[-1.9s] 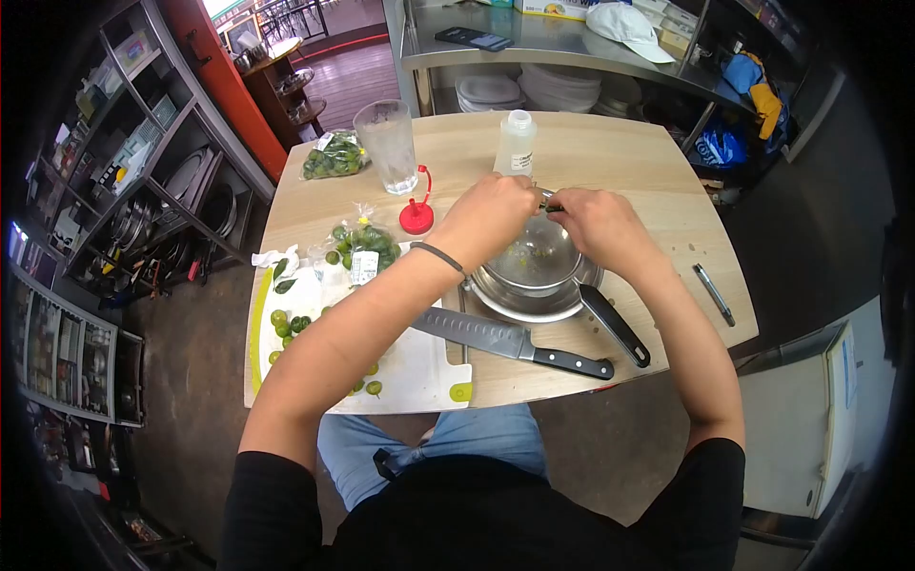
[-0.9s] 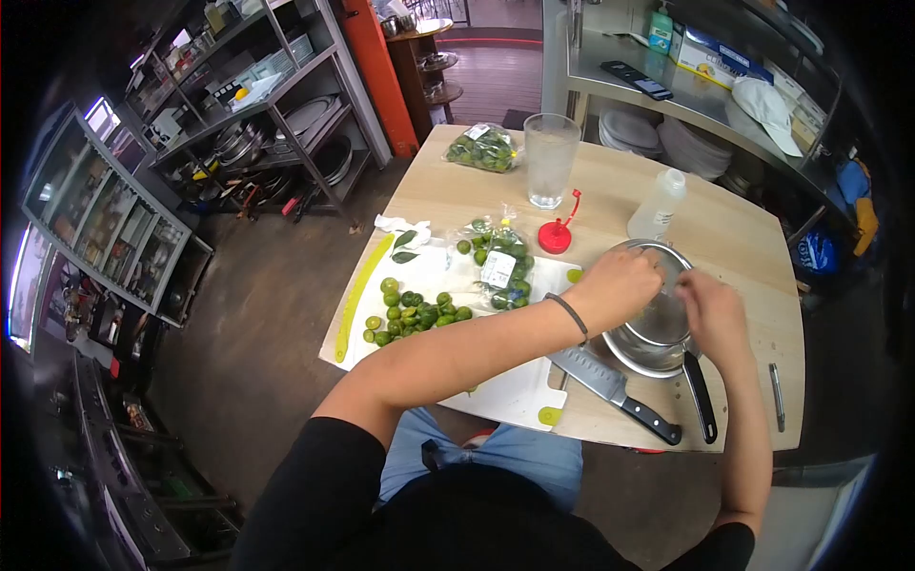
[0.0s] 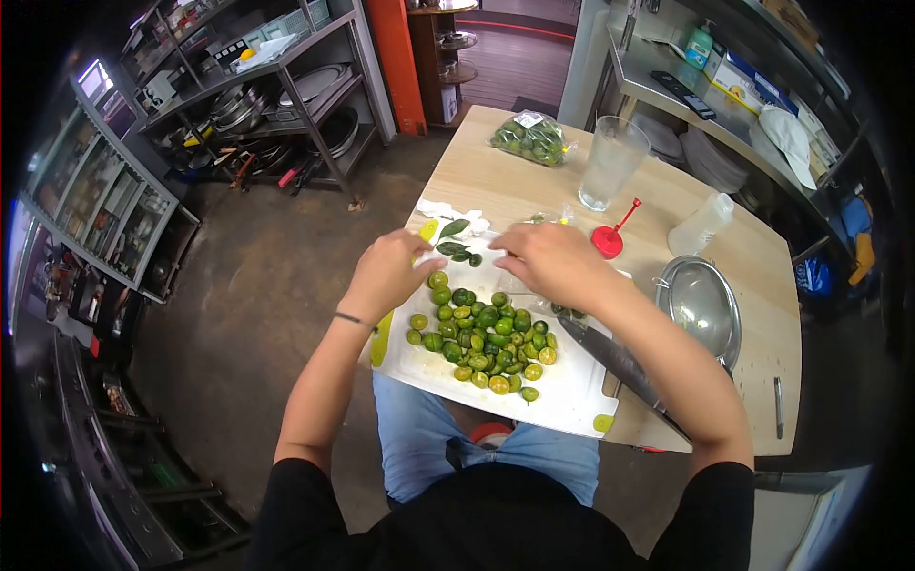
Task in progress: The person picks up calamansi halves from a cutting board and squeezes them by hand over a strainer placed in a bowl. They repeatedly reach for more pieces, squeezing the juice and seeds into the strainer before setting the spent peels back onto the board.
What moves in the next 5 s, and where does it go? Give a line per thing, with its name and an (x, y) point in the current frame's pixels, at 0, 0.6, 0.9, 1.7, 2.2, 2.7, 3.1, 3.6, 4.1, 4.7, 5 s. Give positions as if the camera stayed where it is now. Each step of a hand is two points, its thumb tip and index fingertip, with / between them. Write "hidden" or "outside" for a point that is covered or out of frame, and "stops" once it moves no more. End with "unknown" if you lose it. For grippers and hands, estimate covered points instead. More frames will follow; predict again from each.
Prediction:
yellow-green calamansi half: (437, 280) (486, 265) (617, 312) (706, 310) (708, 305) (720, 296) (713, 300) (737, 281) (739, 283) (712, 302) (713, 299)
left hand: (442, 257)/(427, 244) (490, 262)/(481, 255) (610, 296)/(616, 291) (471, 271)/(464, 255) (470, 290)/(463, 277) (452, 297)/(452, 279) (449, 299)/(449, 280) stops
right hand: (501, 261)/(500, 246) (601, 331)/(595, 301) (623, 329)/(628, 284) (710, 317)/(712, 312) (719, 314)/(712, 303) (727, 302)/(725, 288) (724, 306)/(717, 296) (737, 293)/(735, 283) (732, 295)/(733, 285) (720, 305)/(715, 298) (725, 298)/(720, 292)

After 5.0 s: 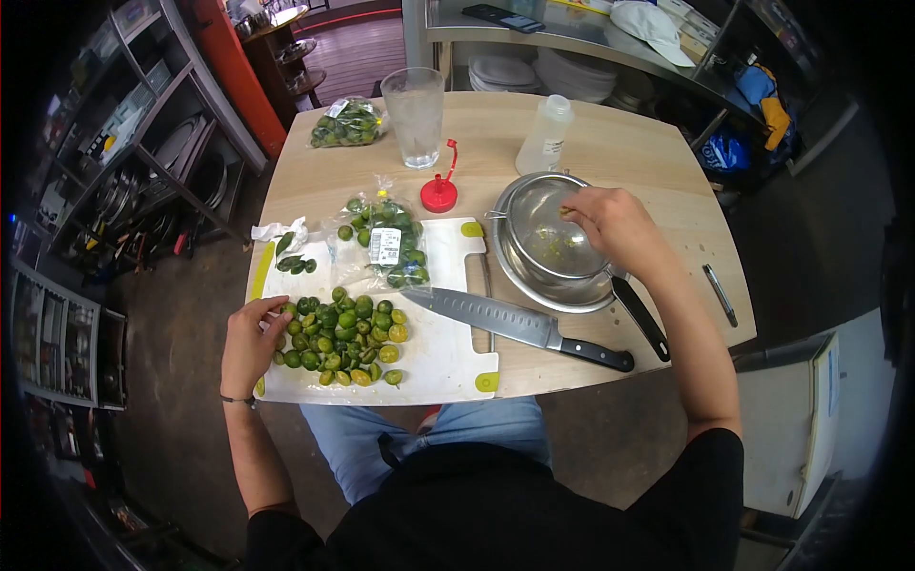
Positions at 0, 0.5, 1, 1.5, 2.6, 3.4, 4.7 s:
yellow-green calamansi half: (566, 210) (550, 183) (405, 218) (306, 251) stops
green calamansi half: (289, 310) (287, 310) (267, 313) (268, 298) (591, 196) (559, 220) (573, 211)
left hand: (287, 315)/(284, 297) (289, 318)/(285, 299) (270, 318)/(264, 301) (268, 305)/(259, 284) (593, 200)/(580, 180) (556, 223)/(556, 213) (548, 217)/(551, 212)
right hand: (579, 204)/(571, 199) (546, 193)/(542, 183) (304, 257)/(300, 242) (289, 247)/(280, 238) (601, 206)/(589, 184) (575, 220)/(569, 216) (589, 219)/(582, 212)

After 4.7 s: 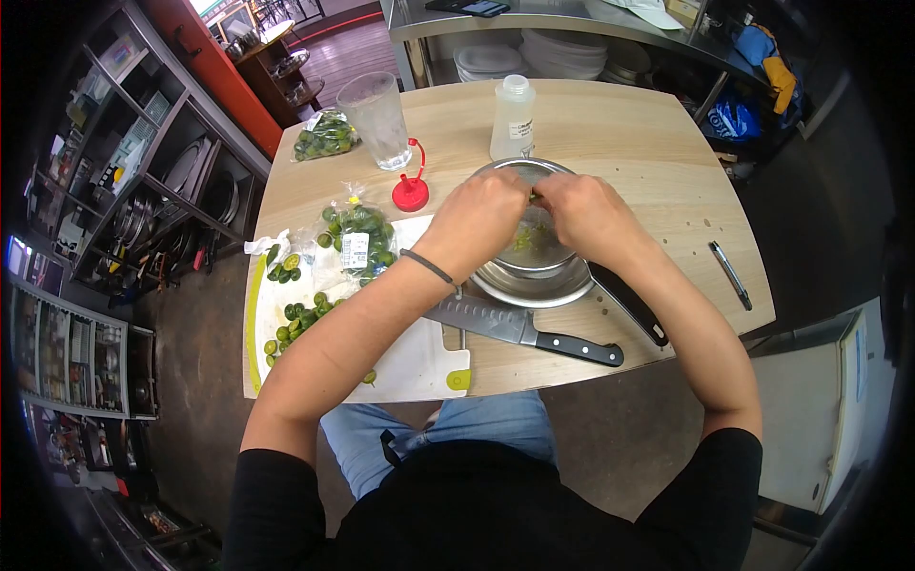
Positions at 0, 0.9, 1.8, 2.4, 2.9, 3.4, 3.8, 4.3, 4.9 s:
green calamansi half: (535, 196) (538, 189) (537, 202) (538, 192) (541, 178) (521, 199) (259, 247) (261, 274) (260, 274)
left hand: (509, 205)/(512, 200) (501, 196)/(515, 186) (520, 204)/(519, 194) (502, 194)/(518, 183) (506, 178)/(520, 163) (509, 205)/(502, 192) (259, 251)/(252, 247) (261, 283)/(253, 271) (359, 333)/(347, 315)
right hand: (553, 202)/(545, 195) (562, 191)/(555, 187) (554, 204)/(559, 181) (551, 192)/(555, 191) (549, 185)/(561, 177) (560, 198)/(569, 175) (527, 266)/(531, 243) (390, 331)/(392, 311) (379, 334)/(374, 312)

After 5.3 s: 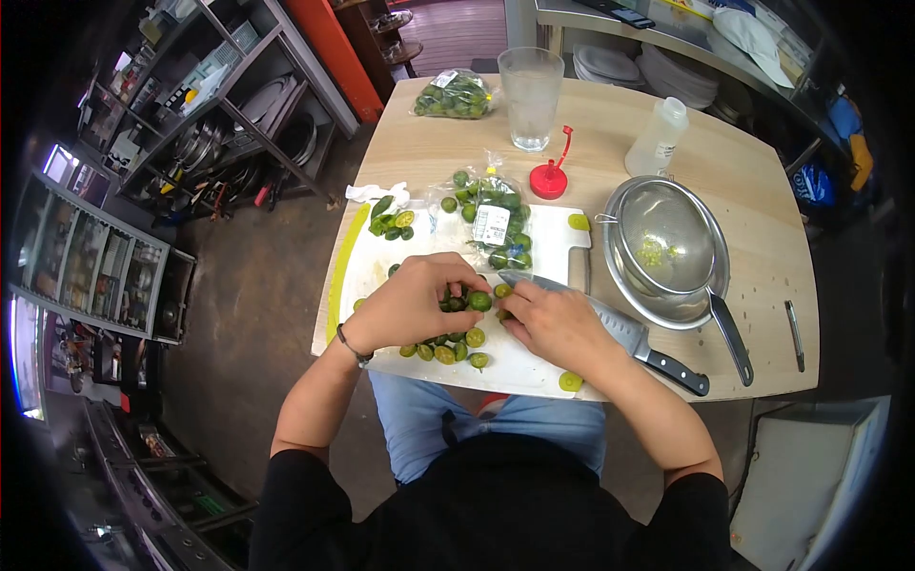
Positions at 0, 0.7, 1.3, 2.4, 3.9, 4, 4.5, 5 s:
green calamansi half: (480, 301) (495, 284) (660, 212) (684, 196) (704, 191) (704, 194) (706, 189) (710, 166)
green calamansi half: hidden (519, 285) (684, 226) (697, 210) (706, 212) (706, 211) (713, 202) (718, 194)
left hand: (476, 319)/(485, 292) (494, 299)/(498, 268) (660, 222)/(658, 205) (689, 207)/(688, 187) (707, 196)/(706, 183) (703, 195)/(704, 183) (702, 188)/(708, 179) (703, 175)/(705, 168)
right hand: (508, 321)/(507, 304) (506, 298)/(500, 261) (689, 230)/(687, 217) (702, 218)/(698, 204) (707, 216)/(706, 204) (706, 218)/(704, 208) (713, 207)/(711, 200) (720, 196)/(718, 188)

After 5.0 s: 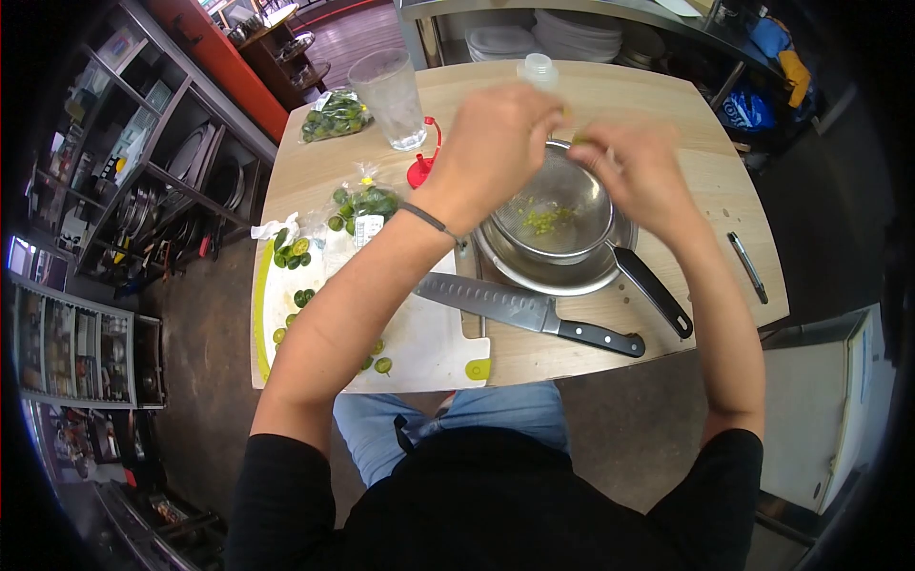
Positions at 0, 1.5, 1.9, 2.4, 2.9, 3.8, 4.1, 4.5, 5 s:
green calamansi half: hidden (295, 298) (292, 294) (287, 274) (544, 181) (561, 175) (566, 174) (572, 175) (583, 148)
dark green calamansi half: hidden hidden (300, 299) (336, 258) (637, 175) (595, 188) (594, 196) stops
left hand: (554, 123)/(557, 115) (298, 305)/(295, 285) (296, 301)/(295, 279) (287, 286)/(286, 254) (547, 194)/(552, 165) (552, 175)/(564, 168) (561, 172)/(571, 163) (544, 174)/(569, 166) (560, 144)/(581, 136)
right hand: (581, 139)/(581, 131) (372, 300)/(356, 281) (325, 307)/(312, 291) (341, 270)/(329, 253) (631, 184)/(628, 160) (596, 192)/(592, 175) (595, 207)/(591, 182) stops

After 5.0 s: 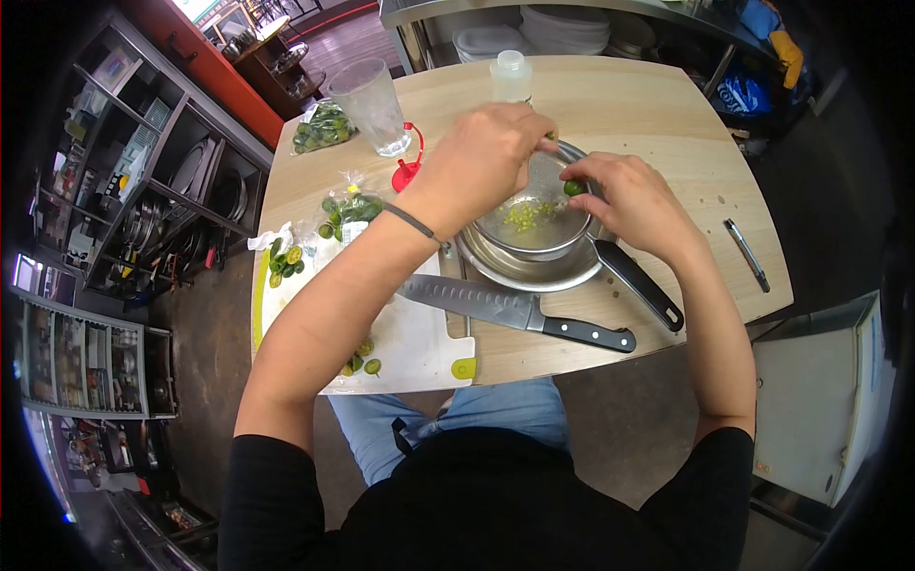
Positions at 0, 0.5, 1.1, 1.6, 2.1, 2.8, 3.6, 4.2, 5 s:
dark green calamansi half: (575, 187) (573, 191) (557, 192) (534, 207) (537, 174) (546, 185) (548, 186) (550, 186) hidden
left hand: (528, 138)/(548, 127) (533, 172)/(533, 161) (296, 224)/(287, 210) (298, 236)/(286, 223) (522, 197)/(522, 152) (538, 201)/(537, 176) (526, 209)/(525, 199) (520, 193)/(521, 183) (527, 206)/(523, 197)
right hand: (577, 197)/(574, 177) (575, 201)/(570, 182) (561, 204)/(553, 181) (540, 217)/(532, 190) (539, 174)/(541, 155) (545, 194)/(538, 183) (569, 213)/(562, 204) (554, 191)/(560, 188) (567, 218)/(562, 202)

